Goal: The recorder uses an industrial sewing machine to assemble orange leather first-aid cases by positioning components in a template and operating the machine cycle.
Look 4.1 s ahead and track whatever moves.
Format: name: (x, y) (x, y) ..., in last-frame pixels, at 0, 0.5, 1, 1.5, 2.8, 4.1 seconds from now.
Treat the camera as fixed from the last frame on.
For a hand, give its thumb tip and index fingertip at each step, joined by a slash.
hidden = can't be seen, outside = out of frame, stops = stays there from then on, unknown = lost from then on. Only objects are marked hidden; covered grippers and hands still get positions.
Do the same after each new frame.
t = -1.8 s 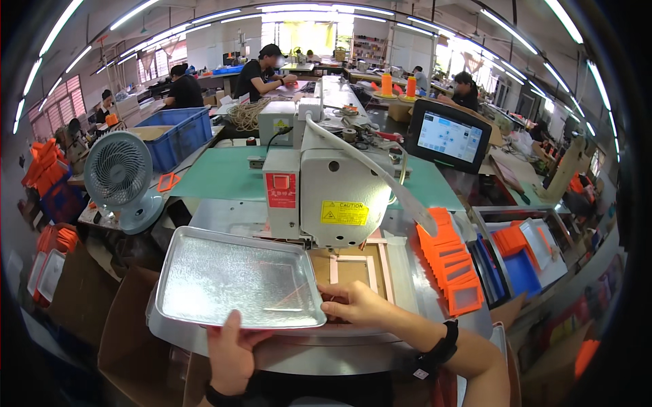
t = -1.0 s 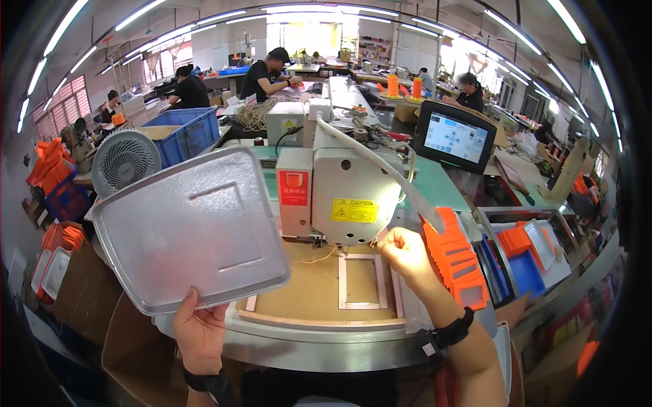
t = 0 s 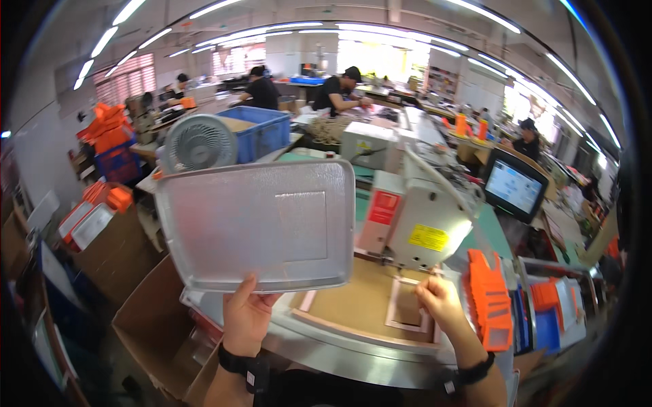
orange first-aid case shell with silver lining: (260, 226) (160, 260) (141, 287) (185, 299) hidden hidden
orange-bordered clear label window: (498, 337) hidden hidden hidden (496, 335) (410, 301)
left hand: (251, 276)/(250, 260) (187, 281)/(222, 274) (164, 296)/(196, 285) (167, 309)/(145, 301) (372, 341)/(390, 316) (363, 325)/(384, 306)
right hand: (415, 293)/(413, 292) (374, 356)/(366, 342) (373, 355)/(365, 344) (377, 356)/(369, 348) (493, 357)/(503, 330) (414, 303)/(416, 300)

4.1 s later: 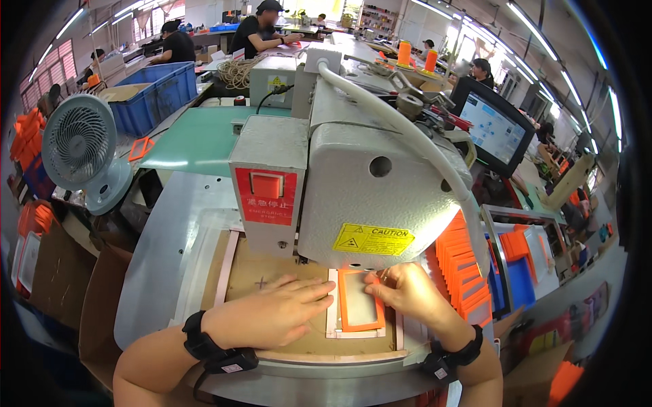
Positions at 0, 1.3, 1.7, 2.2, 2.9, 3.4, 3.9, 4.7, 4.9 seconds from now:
orange first-aid case shell with silver lining: outside outside outside outside outside outside (475, 387) (527, 381) (552, 360)
orange-bordered clear label window: (361, 299) (357, 305) (357, 304) (356, 311) (356, 304) (357, 297) (359, 300) (359, 301) (366, 311)
left hand: (304, 329)/(327, 299) (307, 335)/(344, 322) (318, 319)/(341, 297) (312, 332)/(338, 308) (319, 336)/(348, 324) (321, 334)/(354, 325) (311, 331)/(336, 327) (305, 324)/(336, 323) (300, 339)/(343, 320)
right hand: (368, 290)/(371, 283) (370, 296)/(371, 283) (375, 301)/(376, 284) (375, 311)/(383, 294) (371, 328)/(375, 282) (374, 317)/(372, 272) (476, 401)/(487, 395) (507, 406)/(508, 405) (543, 394)/(540, 393)

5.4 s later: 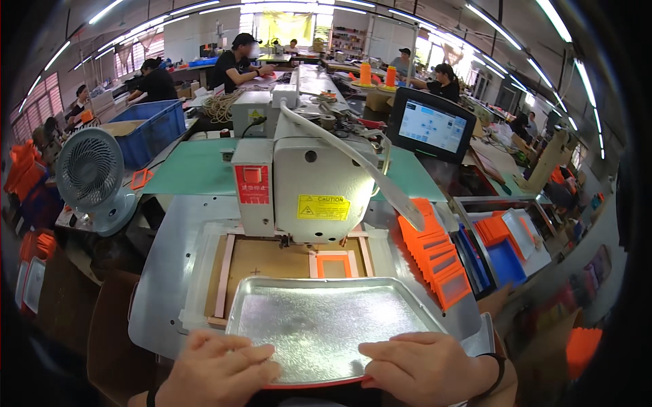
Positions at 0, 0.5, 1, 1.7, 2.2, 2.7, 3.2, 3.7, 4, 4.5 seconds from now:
orange first-aid case shell with silver lining: (331, 331) (291, 273) (294, 279) (301, 282) (305, 280) (312, 277) (308, 281) (302, 281) (295, 284) (294, 282)
left hand: (262, 384)/(270, 366) (225, 312)/(239, 300) (245, 327)/(258, 318) (268, 325)/(266, 300) (271, 324)/(296, 276) (273, 334)/(293, 281) (272, 337)/(291, 281) (294, 334)/(311, 291) stops
right hand: (375, 380)/(372, 367) (375, 307)/(374, 296) (373, 321)/(369, 312) (371, 322)/(372, 316) (370, 321)/(370, 318) (374, 278)/(359, 274) (365, 298)/(367, 289) (370, 319)/(368, 268) stops

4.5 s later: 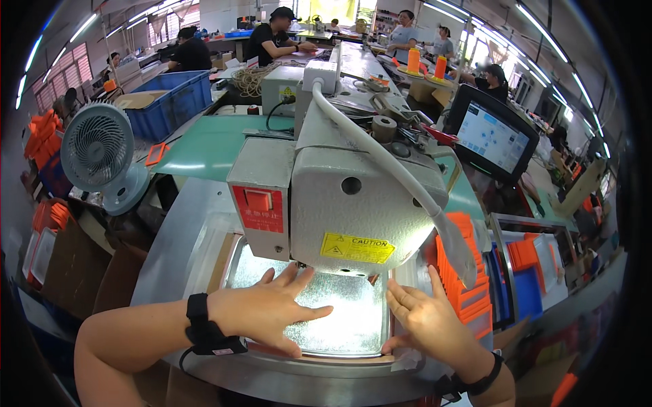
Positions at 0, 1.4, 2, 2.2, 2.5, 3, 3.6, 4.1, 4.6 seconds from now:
orange first-aid case shell with silver lining: (309, 300) (290, 274) (315, 281) (325, 284) (327, 285) (330, 273) (311, 292) (270, 303) (202, 286)
left hand: (296, 355)/(328, 311) (269, 317)/(299, 273) (290, 295)/(306, 259) (309, 295)/(314, 265) (310, 296)/(310, 267) (320, 302)/(320, 254) (240, 278)/(236, 238) (167, 322)/(166, 265) (188, 334)/(189, 305)
right hand: (386, 347)/(393, 294) (358, 318)/(363, 272) (373, 287)/(377, 257) (386, 294)/(387, 253) (387, 296)/(389, 248) (385, 293)/(387, 249) (383, 324)/(396, 289) (352, 311)/(350, 281) (302, 333)/(289, 298)

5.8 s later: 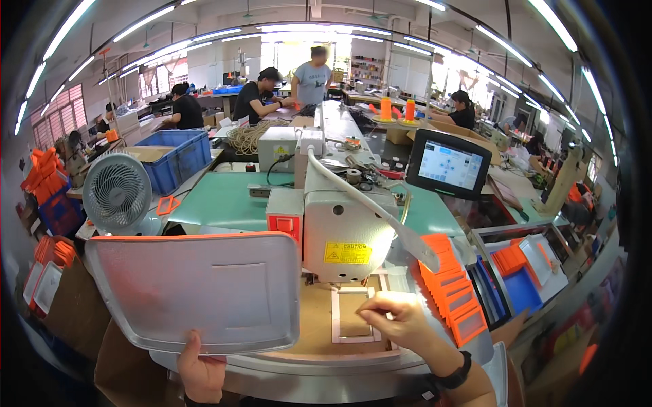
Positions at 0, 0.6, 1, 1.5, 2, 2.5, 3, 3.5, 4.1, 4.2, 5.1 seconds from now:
orange first-aid case shell with silver lining: (196, 293) (201, 279) (70, 325) (178, 332) (154, 325) hidden hidden hidden hidden hidden hidden
orange-bordered clear label window: (470, 327) (470, 327) (470, 327) (470, 327) (470, 327) (470, 327) (467, 327) (441, 330) (368, 361) (362, 364) (358, 315)
left hand: (195, 335)/(191, 312) (198, 323)/(195, 306) (88, 349)/(80, 349) (168, 342)/(152, 343) (152, 338)/(154, 333) (282, 372)/(305, 340) (268, 313)/(276, 292) (332, 362)/(345, 336) (343, 359)/(342, 349) (342, 356)/(341, 351) (307, 330)/(327, 309)
right hand: (362, 317)/(361, 316) (360, 304)/(365, 304) (355, 333)/(352, 329) (355, 336)/(346, 321) (310, 405)/(288, 389) outside/(296, 377) (453, 350)/(480, 314) (426, 363)/(458, 311) (378, 366)/(380, 344) (374, 375)/(374, 352) (367, 314)/(364, 297)

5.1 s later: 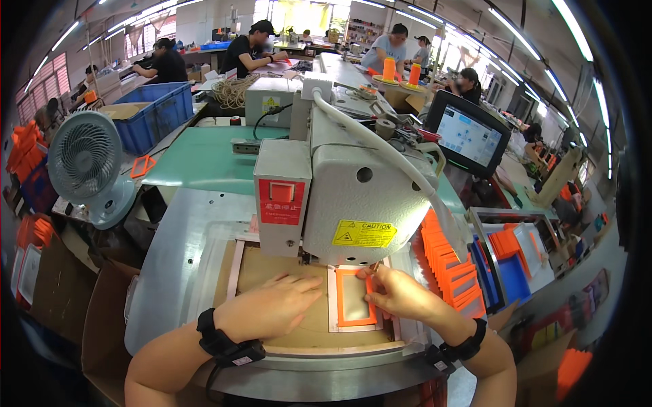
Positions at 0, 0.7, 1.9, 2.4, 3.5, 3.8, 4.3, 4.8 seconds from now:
orange first-aid case shell with silver lining: hidden hidden hidden hidden (490, 375) (489, 374) (542, 364) (481, 406)
orange-bordered clear label window: (356, 297) (355, 300) (353, 299) (355, 296) (356, 297) (366, 301) (376, 308) (378, 309)
left hand: (298, 314)/(320, 291) (327, 319)/(340, 282) (322, 329)/(350, 308) (344, 331)/(370, 317) (311, 327)/(331, 320) (316, 334)/(342, 324) (317, 346)/(349, 332) outside
right hand: (365, 297)/(362, 277) (367, 298)/(362, 280) (369, 305)/(366, 277) (371, 294)/(365, 282) (472, 393)/(484, 386) (437, 396)/(444, 396) (512, 391)/(514, 392) outside

